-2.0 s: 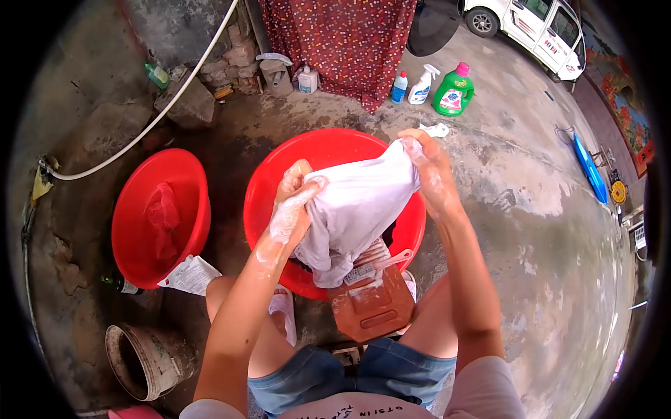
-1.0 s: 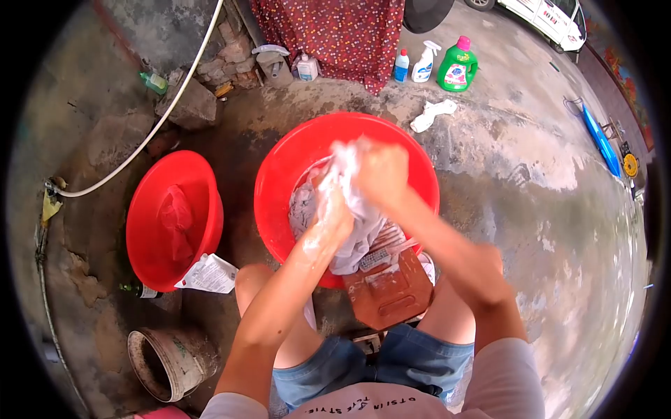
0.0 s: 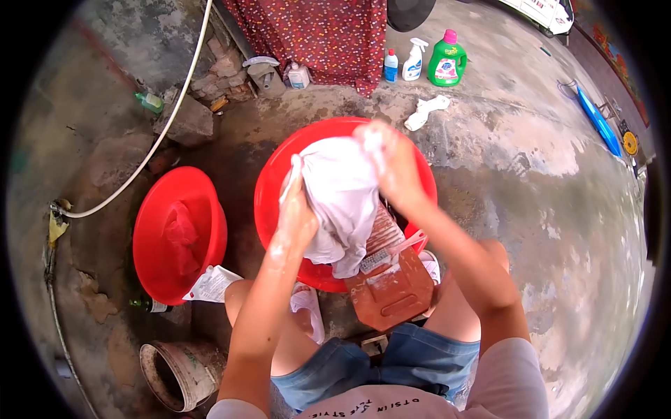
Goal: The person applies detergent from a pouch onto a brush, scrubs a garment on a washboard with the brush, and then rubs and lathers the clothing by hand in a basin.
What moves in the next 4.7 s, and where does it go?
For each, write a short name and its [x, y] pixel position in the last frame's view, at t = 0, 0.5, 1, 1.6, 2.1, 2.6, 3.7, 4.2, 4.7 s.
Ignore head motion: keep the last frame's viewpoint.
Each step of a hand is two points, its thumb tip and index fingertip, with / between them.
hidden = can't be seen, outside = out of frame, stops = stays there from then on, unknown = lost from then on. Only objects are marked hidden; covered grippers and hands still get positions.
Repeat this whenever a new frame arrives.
white garment: [341, 199] [357, 213] [347, 255] [347, 206] [364, 192] [314, 200] [331, 223] [337, 227] [323, 205]
left hand: [297, 156]/[325, 153] [330, 167]/[345, 158] [332, 168]/[351, 161] [305, 158]/[326, 158] [321, 199]/[311, 203] [302, 152]/[314, 156] [315, 162]/[314, 177] [320, 186]/[313, 195] [293, 158]/[302, 160]
right hand: [354, 140]/[359, 147] [336, 149]/[349, 157] [320, 187]/[327, 190] [360, 149]/[348, 158] [432, 100]/[413, 106] [288, 230]/[293, 224] [338, 196]/[343, 203] [350, 208]/[353, 201] [319, 183]/[326, 174]

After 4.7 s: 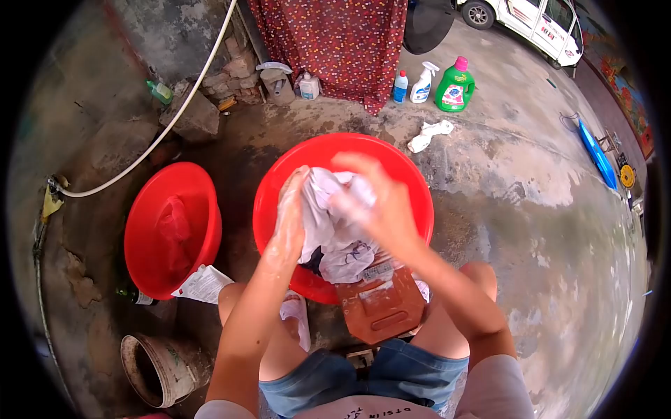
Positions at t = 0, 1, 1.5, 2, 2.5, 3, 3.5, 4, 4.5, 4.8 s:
white garment: [330, 218] [340, 219] [355, 211] [352, 227] [353, 224] [355, 220] [351, 215] [363, 203] [354, 226] [347, 221]
left hand: [307, 169]/[315, 172] [306, 166]/[311, 180] [313, 186]/[312, 193] [324, 164]/[340, 168] [341, 180]/[360, 174] [332, 182]/[339, 187] [313, 172]/[319, 163] [319, 182]/[322, 175] [335, 165]/[349, 169] [339, 172]/[352, 177]
right hand: [335, 197]/[342, 189] [363, 186]/[363, 188] [404, 146]/[407, 153] [316, 196]/[324, 198] [329, 177]/[338, 185] [379, 158]/[385, 173] [381, 156]/[366, 151] [404, 141]/[401, 140] [314, 196]/[315, 188] [323, 207]/[329, 190]

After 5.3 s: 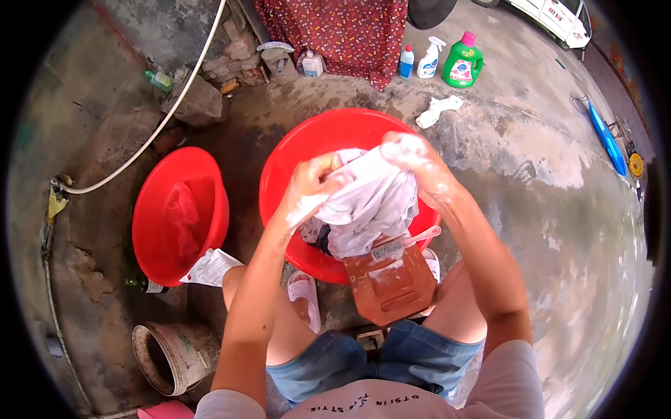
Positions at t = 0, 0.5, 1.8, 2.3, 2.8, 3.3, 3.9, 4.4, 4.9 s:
white garment: [367, 204] [352, 189] [349, 197] [369, 175] [355, 205] [356, 199] [399, 172] [317, 213] [317, 208]
left hand: [347, 174]/[331, 182] [305, 141]/[319, 149] [292, 132]/[300, 159] [316, 146]/[332, 152] [347, 155]/[362, 146] [298, 133]/[310, 157] [352, 195]/[356, 185] [331, 156]/[350, 160] [346, 166]/[358, 160]
right hand: [382, 150]/[377, 150] [350, 154]/[355, 142] [357, 155]/[356, 162] [412, 101]/[418, 109] [324, 156]/[324, 156] [353, 151]/[358, 158] [494, 95]/[462, 87] [308, 202]/[322, 188] [314, 180]/[321, 171]

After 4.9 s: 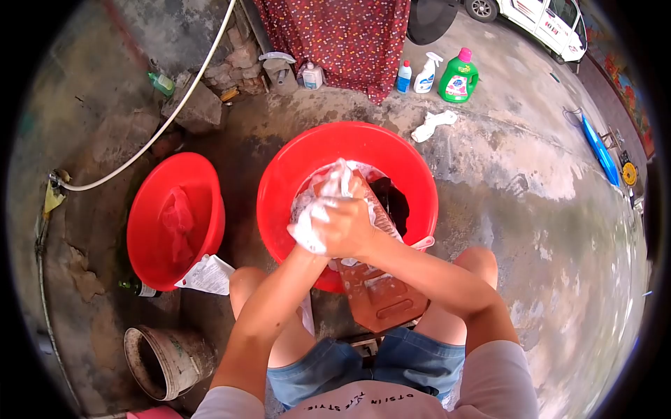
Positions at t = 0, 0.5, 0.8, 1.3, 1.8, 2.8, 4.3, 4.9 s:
white garment: [320, 215] [346, 194] [349, 216] [339, 218] [356, 207] [359, 208] [359, 198] [365, 206]
left hand: [348, 176]/[359, 171] [270, 154]/[288, 161] [328, 162]/[338, 170] [317, 161]/[317, 179] [320, 184]/[320, 171] [350, 158]/[362, 156] [275, 162]/[278, 169] [328, 160]/[348, 150]
right hand: [319, 188]/[325, 180] [436, 154]/[441, 164] [363, 212]/[350, 185] [354, 222]/[353, 210] [388, 174]/[390, 177] [330, 195]/[338, 184] [393, 175]/[406, 144] [323, 192]/[325, 171]

